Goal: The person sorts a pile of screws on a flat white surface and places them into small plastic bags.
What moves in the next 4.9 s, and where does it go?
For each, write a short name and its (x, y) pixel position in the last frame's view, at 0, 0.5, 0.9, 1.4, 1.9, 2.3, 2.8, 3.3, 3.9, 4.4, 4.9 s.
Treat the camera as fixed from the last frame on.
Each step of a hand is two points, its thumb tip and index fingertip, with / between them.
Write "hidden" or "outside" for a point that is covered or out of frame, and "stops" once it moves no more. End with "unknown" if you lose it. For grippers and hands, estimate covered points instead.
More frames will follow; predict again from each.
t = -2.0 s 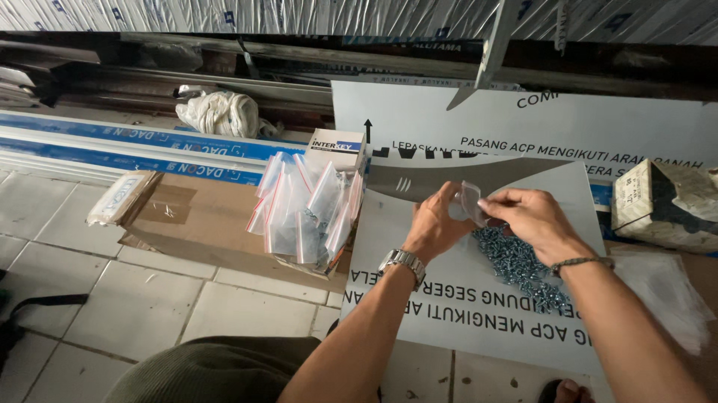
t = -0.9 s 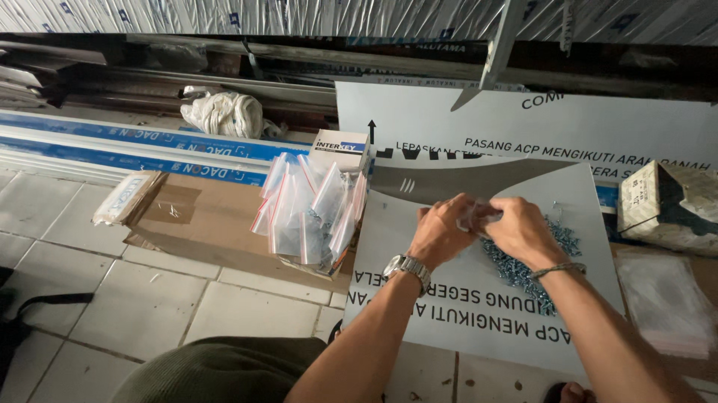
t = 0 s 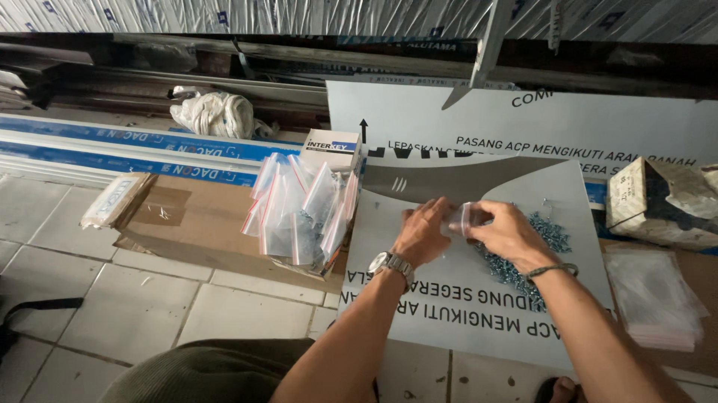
small clear zip bag with red strip: (467, 221) (482, 234) (472, 232) (462, 224) (460, 222) (455, 218) (454, 219) (453, 219) (448, 213) (441, 214) (433, 211)
left hand: (445, 241)/(450, 212) (415, 242)/(433, 214) (473, 264)/(471, 222) (462, 251)/(452, 214) (463, 247)/(455, 218) (458, 243)/(447, 219) (459, 243)/(445, 222) (460, 242)/(446, 219) (453, 235)/(441, 212) (449, 232)/(436, 207) (447, 232)/(437, 201)
right hand: (459, 229)/(463, 218) (465, 247)/(473, 237) (480, 252)/(470, 240) (530, 241)/(541, 234) (522, 268)/(534, 249) (531, 260)/(530, 257) (528, 257)/(530, 251) (533, 265)/(533, 264) (537, 258)/(535, 255) (521, 203)/(525, 194) (438, 207)/(433, 204)

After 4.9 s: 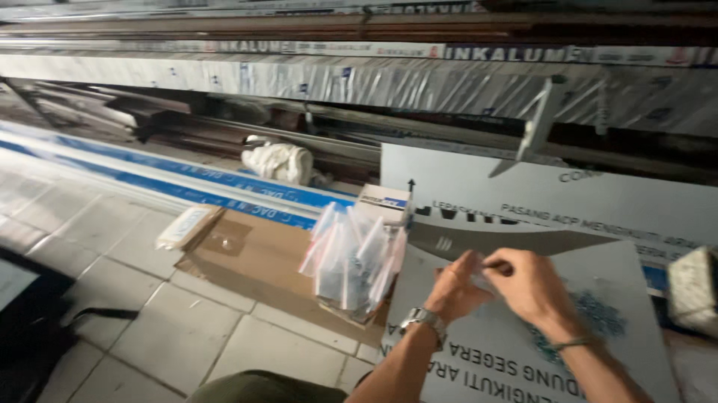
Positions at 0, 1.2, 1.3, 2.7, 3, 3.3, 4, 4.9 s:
right hand: (488, 270)/(482, 266) (591, 338)/(584, 337) (596, 342)/(585, 339) (585, 330)/(582, 332) (585, 332)/(581, 333) (584, 331)/(584, 329) (486, 271)/(481, 271) (595, 338)/(591, 336)

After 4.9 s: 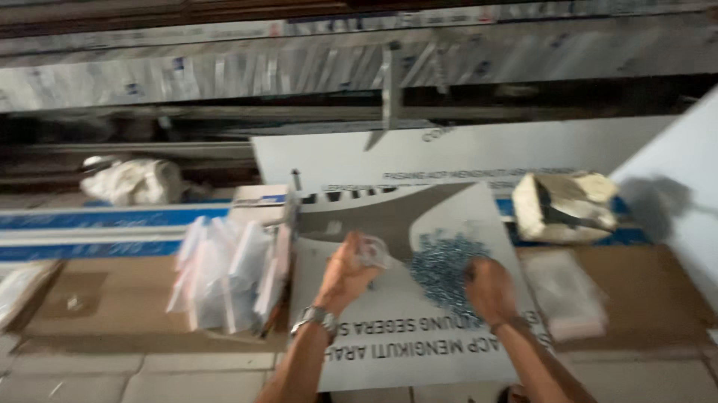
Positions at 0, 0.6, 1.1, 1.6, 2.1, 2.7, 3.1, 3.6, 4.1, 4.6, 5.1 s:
left hand: (380, 268)/(370, 240) (384, 271)/(374, 246) (380, 268)/(376, 246) (381, 270)/(371, 255) (385, 268)/(376, 250) (380, 270)/(370, 257) (377, 271)/(368, 255) (383, 276)/(364, 251) (373, 276)/(362, 249) (383, 271)/(375, 251) (382, 273)/(374, 257)
right hand: (470, 275)/(467, 274) (471, 280)/(466, 281) (475, 279)/(473, 288) (468, 282)/(462, 272) (468, 282)/(472, 291) (467, 276)/(468, 285) (467, 263)/(465, 263) (368, 252)/(370, 259) (408, 246)/(411, 242) (474, 291)/(473, 292) (468, 282)/(463, 283)

